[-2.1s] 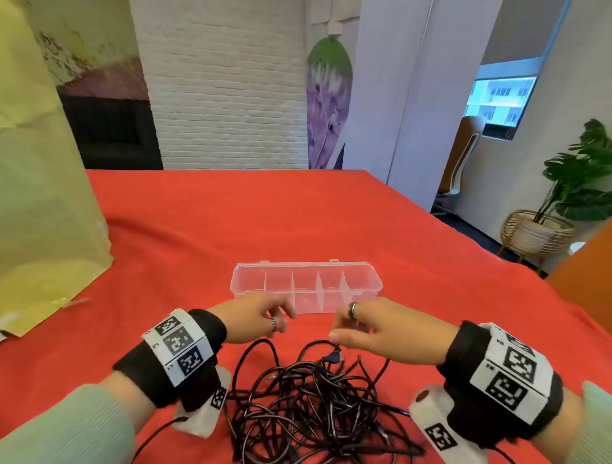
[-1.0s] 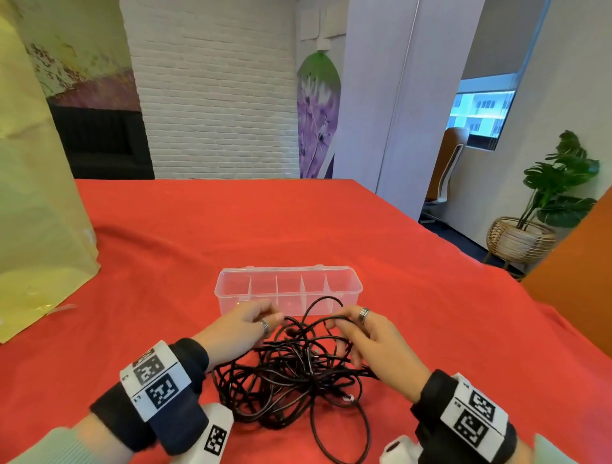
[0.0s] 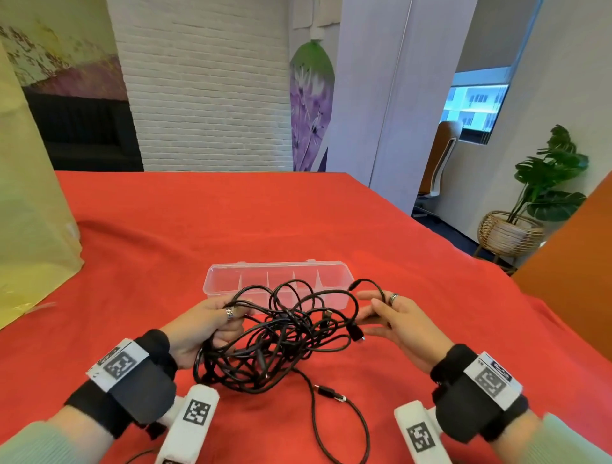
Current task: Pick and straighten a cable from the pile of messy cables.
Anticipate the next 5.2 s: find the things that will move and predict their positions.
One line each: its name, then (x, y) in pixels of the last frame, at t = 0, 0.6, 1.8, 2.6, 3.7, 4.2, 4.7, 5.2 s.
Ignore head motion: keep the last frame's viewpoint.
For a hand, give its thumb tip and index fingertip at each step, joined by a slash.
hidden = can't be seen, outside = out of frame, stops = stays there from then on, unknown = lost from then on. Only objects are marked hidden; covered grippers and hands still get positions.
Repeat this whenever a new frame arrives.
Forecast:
tangled pile of black cables: (275, 340) (278, 363) (276, 347) (278, 364) (284, 365) (264, 359) (280, 365) (268, 350)
black HDMI cable: hidden hidden hidden (281, 252) (287, 274) (237, 217) (248, 224) (276, 256)
left hand: (247, 306)/(248, 315) (259, 367)/(268, 324) (275, 351)/(280, 302) (250, 232)/(270, 253) (274, 251)/(278, 267) (227, 211)/(240, 227) (245, 227)/(264, 232) (215, 318)/(209, 320)
right hand: (370, 299)/(354, 297) (335, 320)/(343, 337) (296, 351)/(299, 353) (292, 308)/(290, 310) (282, 314)/(292, 314) (266, 396)/(248, 326) (229, 328)/(239, 277) (257, 264)/(253, 295)

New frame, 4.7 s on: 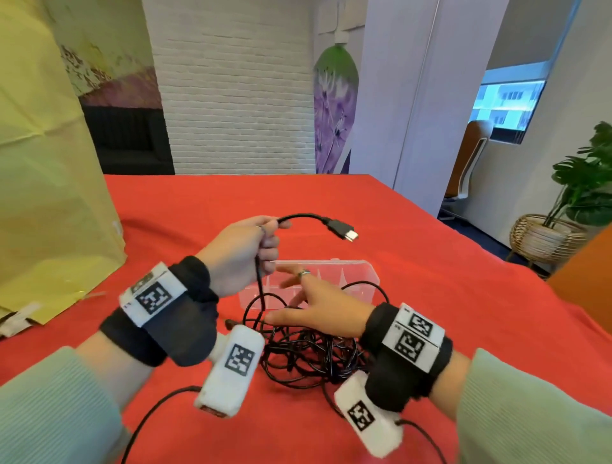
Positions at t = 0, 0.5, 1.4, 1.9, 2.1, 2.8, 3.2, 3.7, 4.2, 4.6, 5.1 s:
tangled pile of black cables: (308, 352) (298, 338) (304, 339) (272, 306) (283, 310) (276, 337) (282, 333) (272, 346) (278, 342) (286, 346) (276, 339)
black HDMI cable: (279, 221) (304, 251) (327, 236) (298, 224) (299, 225) (279, 251) (259, 207) (257, 264) (285, 262) (177, 270) (204, 339)
left hand: (276, 223)/(293, 228) (246, 309)/(241, 310) (252, 264)/(267, 261) (284, 214)/(287, 207) (289, 208)/(290, 197) (275, 252)/(279, 258) (246, 193)/(246, 218) (221, 254)/(269, 228) (284, 276)/(280, 288) (199, 222)/(201, 241) (283, 277)/(272, 274)
right hand: (261, 316)/(269, 271) (286, 258)/(282, 288) (305, 271)/(297, 276) (316, 220)/(313, 201) (292, 236)/(286, 232) (290, 263)/(304, 277) (305, 307)/(328, 297) (303, 295)/(318, 303) (312, 301)/(326, 311) (332, 295)/(344, 303) (301, 272)/(310, 275)

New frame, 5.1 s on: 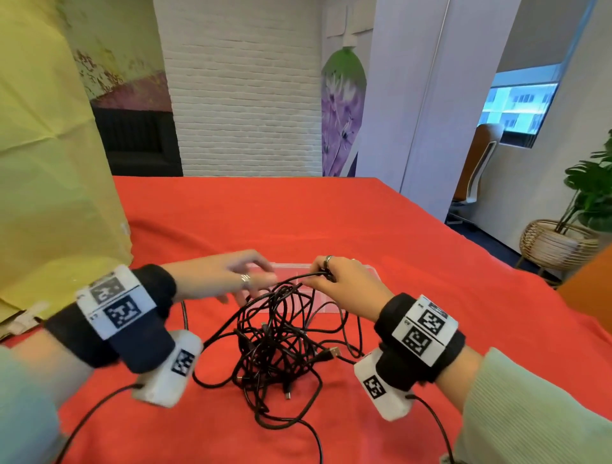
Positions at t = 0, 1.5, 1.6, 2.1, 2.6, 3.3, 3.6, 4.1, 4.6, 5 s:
tangled pile of black cables: (277, 344) (288, 324) (285, 326) (279, 321) (275, 322) (291, 332) (295, 332) (291, 335) stops
black HDMI cable: (206, 342) (213, 334) (213, 333) (371, 233) (424, 222) (449, 256) (420, 331) (352, 344) (416, 315) (434, 381)
left hand: (284, 282)/(274, 279) (222, 279)/(226, 277) (226, 274)/(230, 273) (207, 278)/(220, 275) (196, 292)/(199, 277) (248, 371)/(243, 353) (262, 361)/(264, 330) (262, 352)/(259, 333) (242, 338)/(246, 334) (247, 358)/(254, 329)
right hand: (303, 276)/(312, 280) (341, 267)/(342, 277) (329, 281)/(340, 306) (383, 232)/(384, 255) (442, 218)/(435, 241) (453, 242)/(468, 263) (427, 318)/(432, 323) (339, 339)/(340, 340) (405, 278)/(402, 293) (428, 303)/(443, 285)

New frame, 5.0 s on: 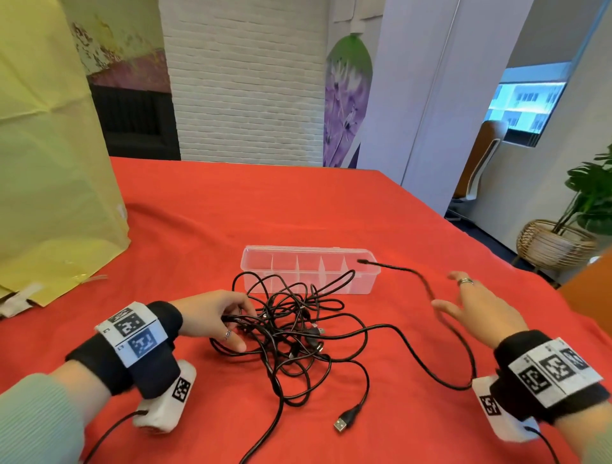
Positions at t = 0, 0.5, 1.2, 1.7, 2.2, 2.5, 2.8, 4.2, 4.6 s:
tangled pile of black cables: (290, 330) (281, 328) (287, 326) (295, 313) (288, 318) (283, 323) (278, 324) (284, 337) (292, 335)
black HDMI cable: (435, 378) (424, 338) (395, 283) (431, 284) (395, 292) (395, 294) (395, 293) (491, 340) (485, 347)
left hand: (248, 349)/(255, 320) (247, 335)/(256, 323) (252, 357)/(262, 326) (263, 315)/(266, 310) (253, 308)/(267, 308) (254, 304)/(259, 313) (247, 313)/(270, 289) (280, 322)/(259, 316) (267, 325)/(286, 312)
right hand: (434, 300)/(449, 282) (310, 328)/(311, 330) (318, 270)/(319, 281) (359, 264)/(357, 270) (320, 293)/(310, 298) (301, 293)/(285, 295) (296, 288)/(299, 288) (296, 288)/(311, 293) (307, 263)/(320, 284)

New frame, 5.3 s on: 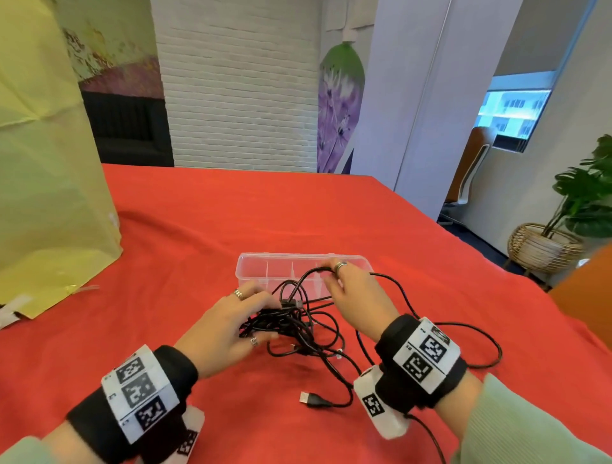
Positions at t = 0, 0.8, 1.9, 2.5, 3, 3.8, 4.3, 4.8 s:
tangled pile of black cables: (298, 325) (299, 345) (280, 331) (272, 334) (254, 327) (277, 328) (291, 344) (268, 347)
black HDMI cable: (488, 340) (491, 322) (432, 324) (574, 319) (552, 334) stops
left hand: (282, 333)/(287, 313) (291, 365)/(291, 326) (264, 303)/(260, 302) (257, 304)/(255, 305) (247, 308)/(254, 289) (178, 293)/(181, 266) (188, 283)/(190, 266) (189, 281)/(193, 265)
right hand: (325, 274)/(316, 270) (300, 313)/(291, 316) (398, 286)/(401, 299) (447, 308)/(464, 285) (268, 335)/(267, 292) (418, 270)/(408, 264) (374, 293)/(369, 267) (295, 320)/(295, 318)

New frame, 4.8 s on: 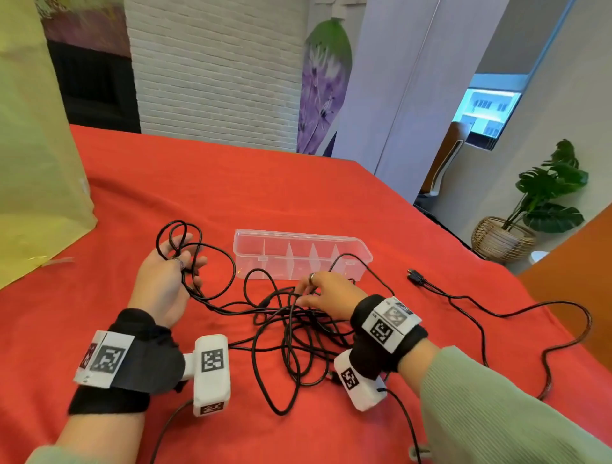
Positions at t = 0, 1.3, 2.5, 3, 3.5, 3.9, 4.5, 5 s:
tangled pile of black cables: (287, 323) (330, 337) (246, 309) (205, 289) (270, 312) (322, 324) (249, 304) (252, 313)
thin black cable: hidden hidden (437, 265) (420, 310) (461, 237) (372, 320) (458, 237) (395, 265)
left hand: (186, 255)/(192, 238) (299, 328)/(294, 304) (184, 270)/(213, 264) (368, 284)/(374, 230) (279, 261)/(278, 276) (324, 284)/(322, 276) (221, 296)/(245, 269) (219, 306)/(255, 282)
right hand: (297, 298)/(296, 296) (358, 328)/(354, 323) (452, 254)/(445, 249) (399, 244)/(379, 244) (530, 225)/(522, 209) (334, 265)/(351, 290) (500, 226)/(485, 244) (333, 304)/(319, 270)

